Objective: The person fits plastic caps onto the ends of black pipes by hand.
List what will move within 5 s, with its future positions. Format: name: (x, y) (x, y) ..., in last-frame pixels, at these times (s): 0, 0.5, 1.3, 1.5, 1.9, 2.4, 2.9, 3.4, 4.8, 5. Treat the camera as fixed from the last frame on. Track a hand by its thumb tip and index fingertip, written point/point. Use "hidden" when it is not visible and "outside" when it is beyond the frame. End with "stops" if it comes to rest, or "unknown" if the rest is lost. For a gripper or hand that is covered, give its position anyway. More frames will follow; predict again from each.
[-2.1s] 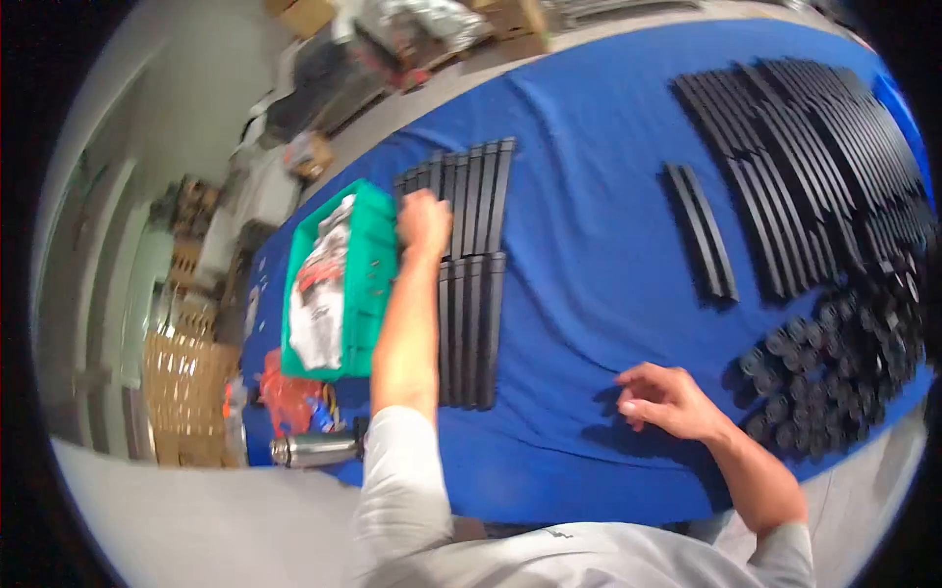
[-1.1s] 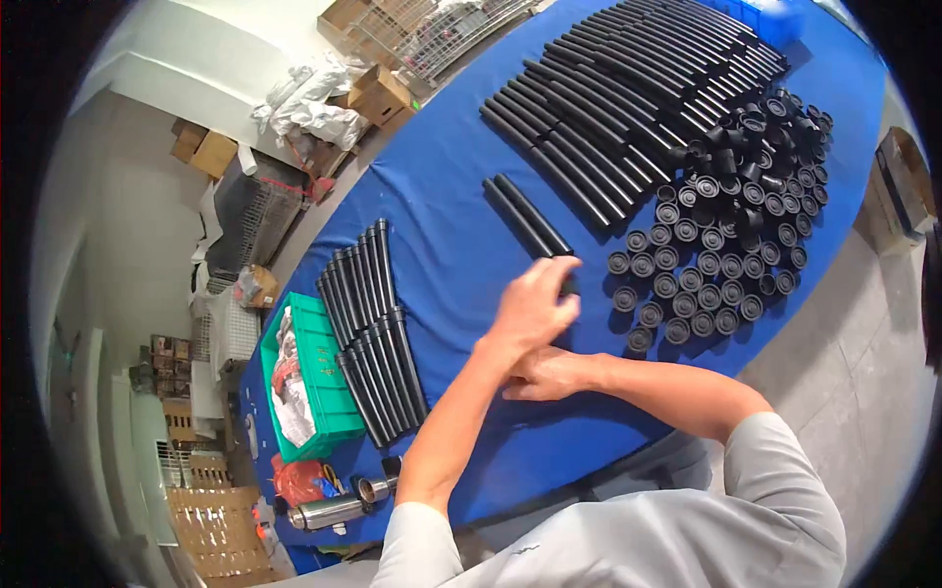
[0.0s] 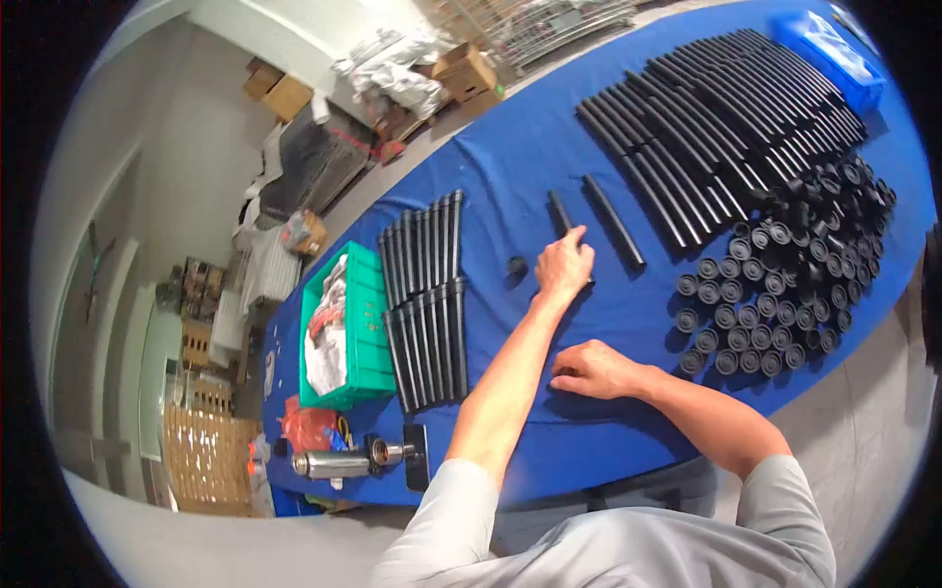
black plastic pipe: (570, 240) (525, 349) (551, 390) (547, 409) (551, 417) (506, 394) (538, 395) (545, 399) (500, 272) (536, 329)
round black plastic cap: (517, 266) (517, 266) (517, 266) (517, 266) (517, 266) (517, 266) (517, 266) (517, 266) (529, 270) (575, 320)
left hand: (584, 248)/(578, 227) (533, 342)/(534, 335) (546, 409)/(534, 394) (539, 427)/(533, 410) (534, 432)/(535, 421) (505, 399)/(505, 380) (533, 419)/(514, 411) (541, 418)/(527, 398) (514, 267)/(524, 258) (556, 339)/(559, 311)
right hand: (556, 385)/(559, 375) (559, 374)/(546, 327) (565, 406)/(540, 384) (567, 424)/(532, 410) (567, 434)/(533, 418) (559, 418)/(531, 381) (563, 405)/(531, 387) (565, 411)/(531, 392) (571, 332)/(572, 303) (567, 334)/(572, 300)

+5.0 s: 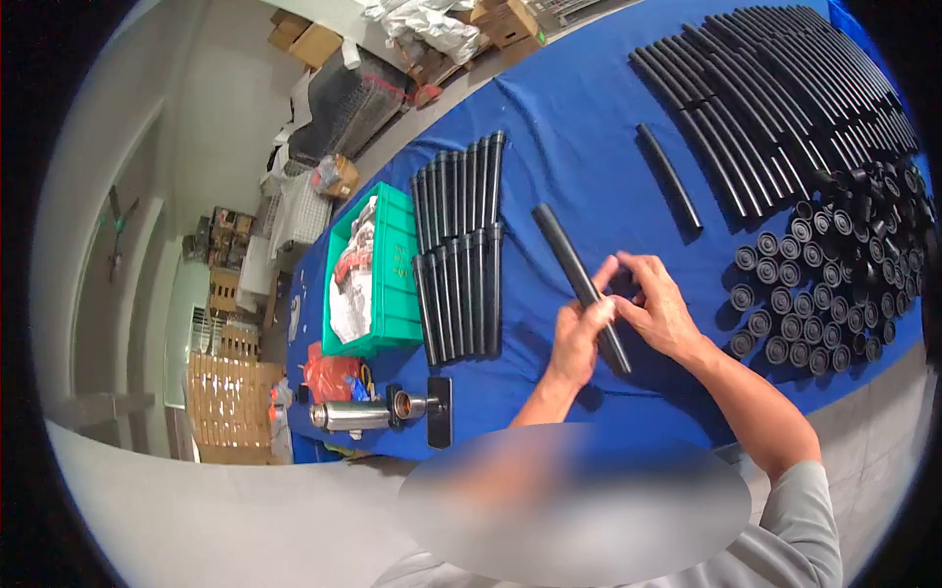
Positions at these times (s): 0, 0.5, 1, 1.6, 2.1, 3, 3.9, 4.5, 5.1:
black plastic pipe: (583, 287) (523, 340) (540, 310) (533, 307) (538, 304) (541, 317) stops
round black plastic cap: (624, 281) (613, 301) (616, 298) (611, 302) (617, 306) (619, 309) stops
left hand: (605, 300)/(609, 269) (531, 339)/(550, 328) (559, 306)/(556, 293) (562, 305)/(561, 294) (560, 304)/(565, 290) (531, 317)/(534, 303) (533, 318)/(537, 304) (537, 319)/(538, 303) (543, 320)/(543, 305)
right hand: (616, 296)/(624, 258) (612, 321)/(606, 291) (608, 314)/(604, 289) (604, 318)/(601, 291) (601, 319)/(602, 299) (600, 319)/(602, 300) (597, 327)/(605, 311) stops

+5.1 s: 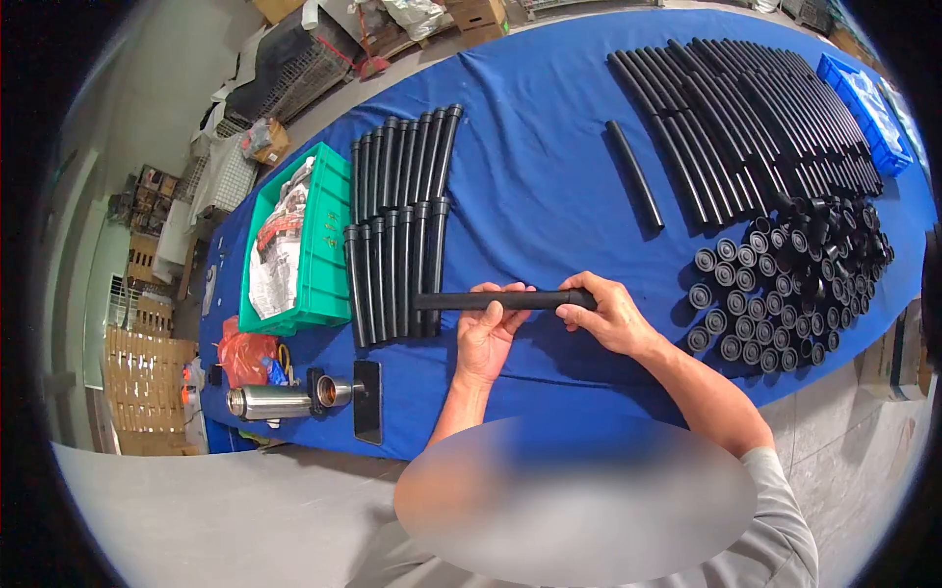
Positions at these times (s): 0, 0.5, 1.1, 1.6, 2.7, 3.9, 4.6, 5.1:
right hand: (561, 310)/(564, 295) (560, 314)/(564, 288) (556, 316)/(559, 300) (555, 318)/(558, 300) (556, 311)/(556, 289) (557, 320)/(556, 307) (559, 324)/(557, 293) (564, 333)/(563, 319)

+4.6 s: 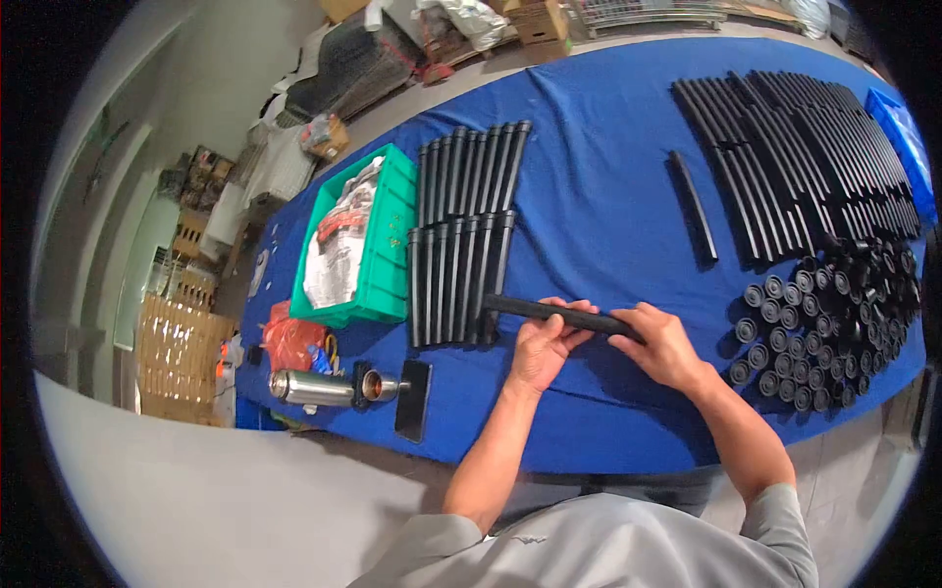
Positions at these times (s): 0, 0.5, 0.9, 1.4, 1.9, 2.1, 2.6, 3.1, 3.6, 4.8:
right hand: (613, 344)/(614, 315) (618, 353)/(617, 340) (610, 338)/(617, 306) (613, 345)/(617, 320) (614, 338)/(616, 318) (616, 332)/(622, 311) (617, 338)/(618, 324) (614, 341)/(615, 323) (609, 337)/(615, 306) (618, 337)/(622, 314)

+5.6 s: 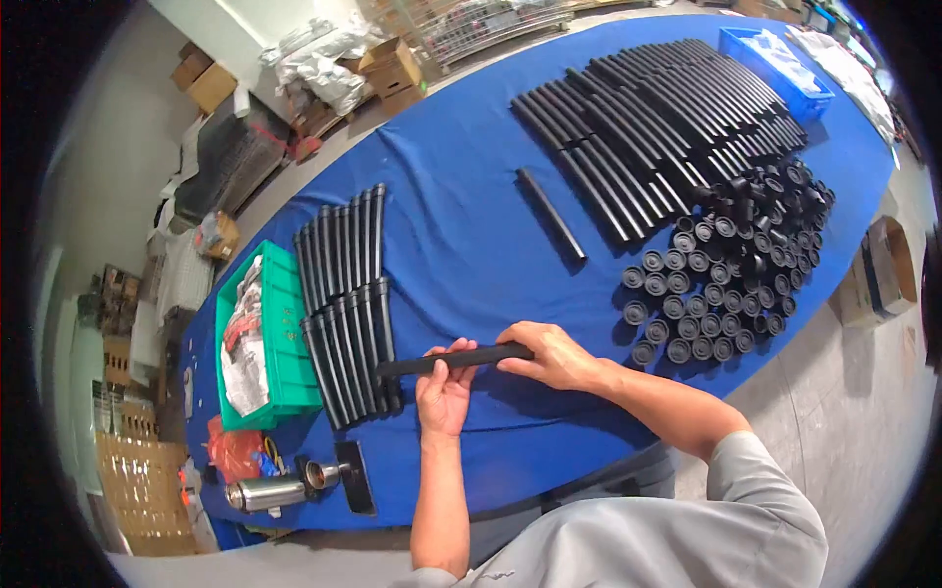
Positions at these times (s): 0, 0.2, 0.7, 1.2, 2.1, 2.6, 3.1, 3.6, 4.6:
black plastic pipe: (455, 359) (452, 360) (451, 361) (453, 356) (327, 366) stops
round black plastic cap: (521, 351) (519, 354) (521, 351) (525, 338) (317, 317) stops
left hand: (437, 361)/(443, 349) (436, 363)/(441, 349) (441, 365)/(442, 350) (460, 367)/(447, 349) (333, 363)/(319, 337) (332, 360)/(321, 335) (346, 348)/(328, 329) (493, 292)/(483, 277) (491, 290)/(485, 281)
right hand: (500, 369)/(500, 342) (503, 373)/(500, 347) (501, 366)/(497, 351) (508, 348)/(502, 340) (499, 356)/(494, 327) (499, 358)/(495, 334) (499, 363)/(495, 343) (514, 349)/(525, 346) (703, 210)/(711, 194)

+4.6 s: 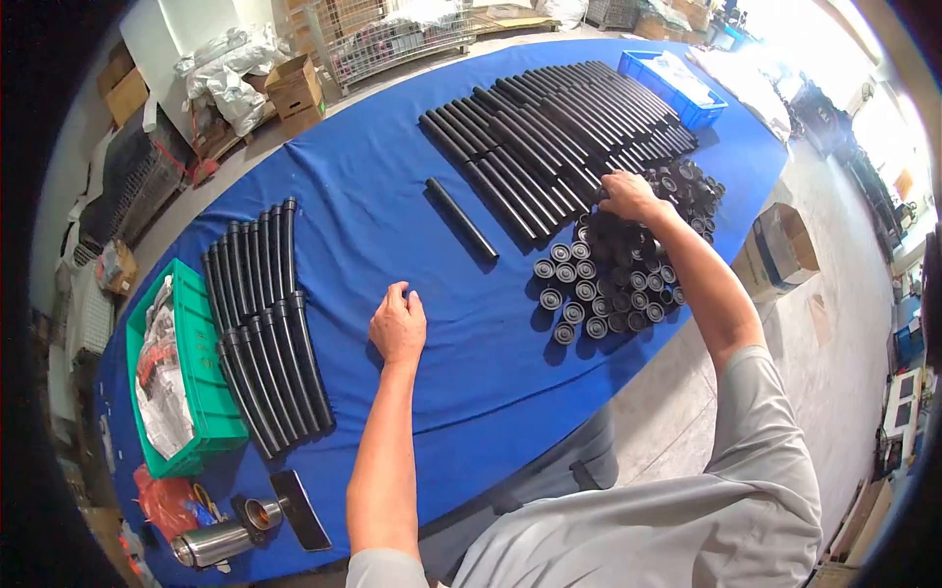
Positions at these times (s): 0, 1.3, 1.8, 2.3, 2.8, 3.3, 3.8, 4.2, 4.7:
right hand: (602, 207)/(609, 193) (633, 284)/(612, 252) (592, 184)/(591, 182) (588, 181)/(590, 180) (576, 165)/(574, 150) (550, 167)/(562, 149) (563, 161)/(561, 161) (561, 158)/(563, 163) (554, 149)/(549, 148)

